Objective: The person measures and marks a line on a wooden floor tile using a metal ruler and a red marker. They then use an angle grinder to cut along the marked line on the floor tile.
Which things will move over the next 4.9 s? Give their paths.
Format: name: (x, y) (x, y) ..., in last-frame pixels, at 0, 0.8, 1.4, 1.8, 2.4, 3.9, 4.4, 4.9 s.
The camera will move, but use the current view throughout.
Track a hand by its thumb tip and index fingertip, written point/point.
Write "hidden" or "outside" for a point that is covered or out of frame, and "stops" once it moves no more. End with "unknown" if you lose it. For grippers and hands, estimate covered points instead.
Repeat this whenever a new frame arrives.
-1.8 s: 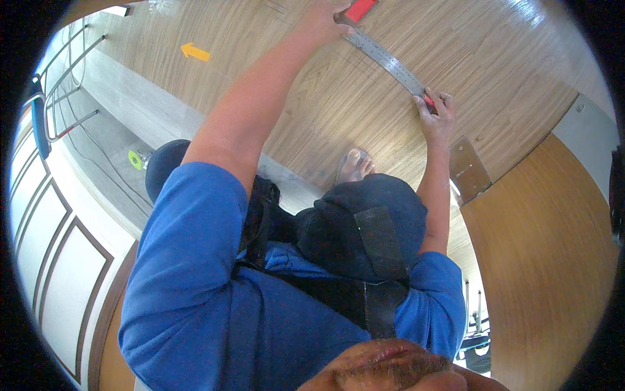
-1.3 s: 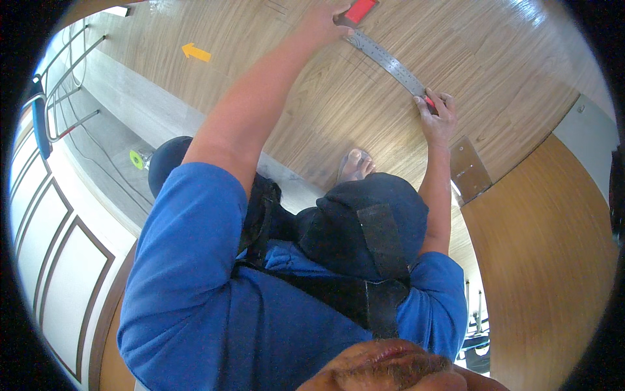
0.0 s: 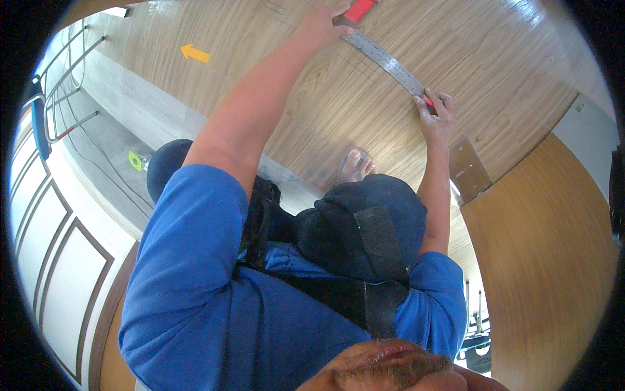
red marking pencil: (430, 103) (430, 103) (440, 99) (411, 86) (398, 85) (385, 78) (379, 73) (390, 82)
right hand: (417, 100)/(427, 91) (417, 101)/(428, 91) (431, 88)/(429, 84) (400, 82)/(400, 75) (389, 82)/(388, 73) (385, 82)/(381, 69) (375, 74)/(371, 61) (386, 83)/(383, 71)

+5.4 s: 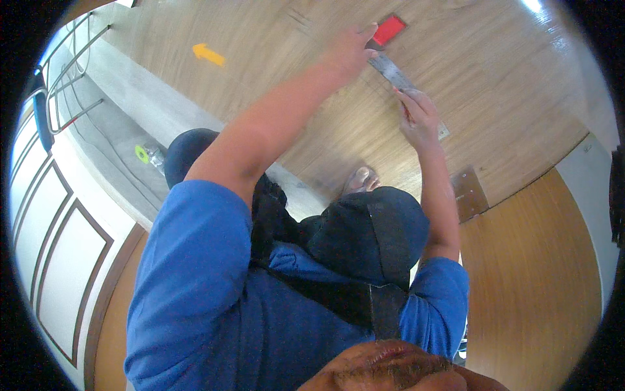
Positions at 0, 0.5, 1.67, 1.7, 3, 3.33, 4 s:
metal square ruler with red handle: (395, 76) (395, 73) (359, 122) (358, 123) (341, 104) (322, 82) (329, 88)
red marking pencil: (403, 104) (405, 97) (404, 137) (403, 136) (433, 120) (417, 105) (414, 106)
left hand: (378, 55)/(376, 26) (379, 51)/(380, 21) (327, 106)/(340, 93) (325, 107)/(338, 94) (308, 141)/(307, 116) (304, 125)/(300, 85) (313, 132)/(313, 86)
right hand: (400, 105)/(399, 93) (401, 94)/(400, 81) (393, 143)/(396, 129) (393, 143)/(395, 129) (425, 107)/(422, 102) (407, 96)/(405, 90) (405, 97)/(403, 91)

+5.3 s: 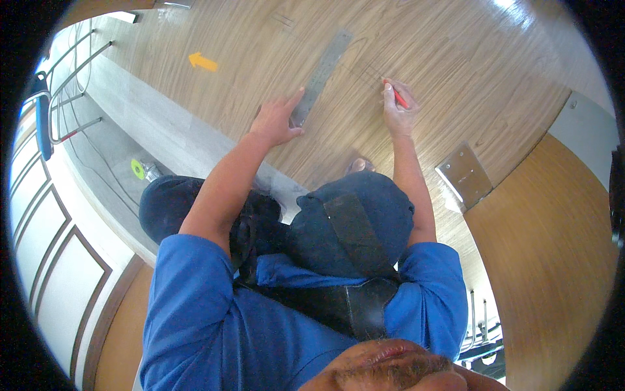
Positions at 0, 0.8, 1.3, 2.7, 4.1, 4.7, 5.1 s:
red marking pencil: (396, 94) (398, 93) (400, 95) (382, 75) (382, 74) (382, 74) (438, 106)
left hand: (302, 133)/(301, 87) (302, 133)/(301, 87) (299, 132)/(296, 83) (300, 131)/(289, 80) (299, 130)/(289, 81) (298, 130)/(293, 82) (297, 128)/(294, 84)
right hand: (386, 87)/(384, 82) (388, 86)/(387, 82) (388, 86)/(387, 82) (371, 71)/(372, 66) (373, 70)/(371, 65) (373, 69)/(371, 66) (431, 90)/(436, 82)

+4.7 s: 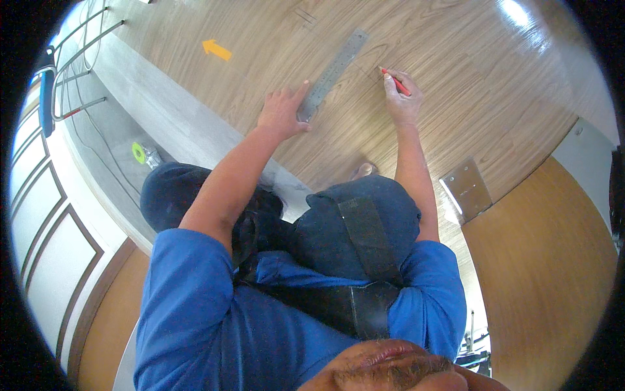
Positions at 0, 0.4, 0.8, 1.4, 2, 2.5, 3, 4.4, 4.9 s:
metal square ruler with red handle: (327, 79) (325, 78) (316, 79) (264, 95) (260, 79) (255, 77) (260, 89) stops
red marking pencil: (396, 82) (448, 118) (488, 109) (492, 111) (496, 109) (462, 142) (432, 122) (397, 130) (394, 145)
left hand: (308, 129)/(307, 81) (306, 128)/(307, 83) (307, 127)/(294, 85) (301, 114)/(259, 105) (310, 106)/(266, 92) (304, 104)/(264, 91) (304, 95)/(264, 88) (315, 152)/(309, 108) (326, 157)/(318, 113)
right hand: (387, 76)/(386, 73) (443, 103)/(448, 95) (482, 99)/(497, 97) (481, 103)/(499, 100) (486, 100)/(499, 95) (450, 133)/(455, 117) (427, 124)/(424, 108) (392, 138)/(387, 122) (387, 155)/(383, 138)

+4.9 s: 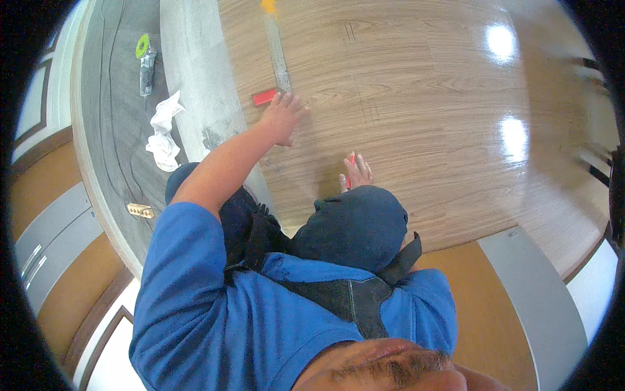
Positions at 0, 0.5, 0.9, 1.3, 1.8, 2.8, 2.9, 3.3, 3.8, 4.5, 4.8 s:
red marking pencil: (350, 170) (349, 170) (350, 170) (350, 170) (365, 165) (390, 102) (389, 101) (388, 100) (388, 102) (348, 144) (313, 161)
right hand: (339, 175)/(345, 159) (337, 177)/(343, 160) (339, 176)/(344, 160) (339, 177)/(345, 160) (355, 161)/(359, 151) (379, 103)/(382, 104) (378, 102)/(381, 103) (378, 103)/(381, 103) (378, 104)/(381, 104) (344, 143)/(345, 154) (314, 165)/(321, 166)

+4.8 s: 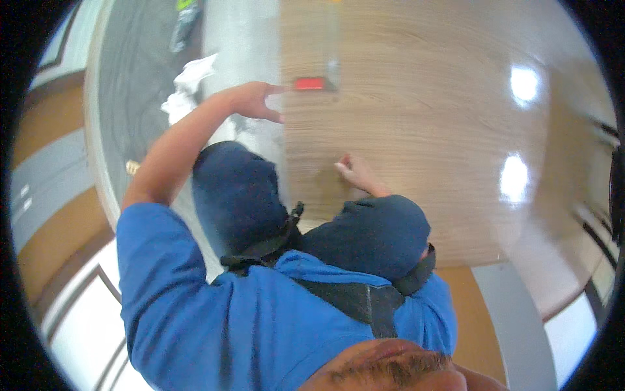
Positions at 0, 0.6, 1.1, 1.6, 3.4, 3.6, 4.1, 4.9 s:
metal square ruler with red handle: (332, 51) (332, 51) (332, 51) (332, 51) (391, 100) (398, 104) (416, 107) (416, 104)
red marking pencil: (344, 160) (301, 151) (301, 151) (301, 151) (399, 167) (401, 161) (419, 167) (449, 145)
left hand: (283, 123)/(288, 89) (258, 175)/(250, 163) (242, 146)/(239, 132) (242, 141)/(236, 127) (374, 146)/(377, 128) (380, 148)/(382, 131) (391, 153)/(398, 134) (400, 139)/(398, 118)
right hand: (337, 163)/(342, 166) (338, 144)/(340, 139) (337, 147)/(342, 138) (340, 155)/(342, 147) (388, 165)/(396, 160) (387, 158)/(396, 152) (406, 154)/(402, 148) (435, 138)/(443, 133)

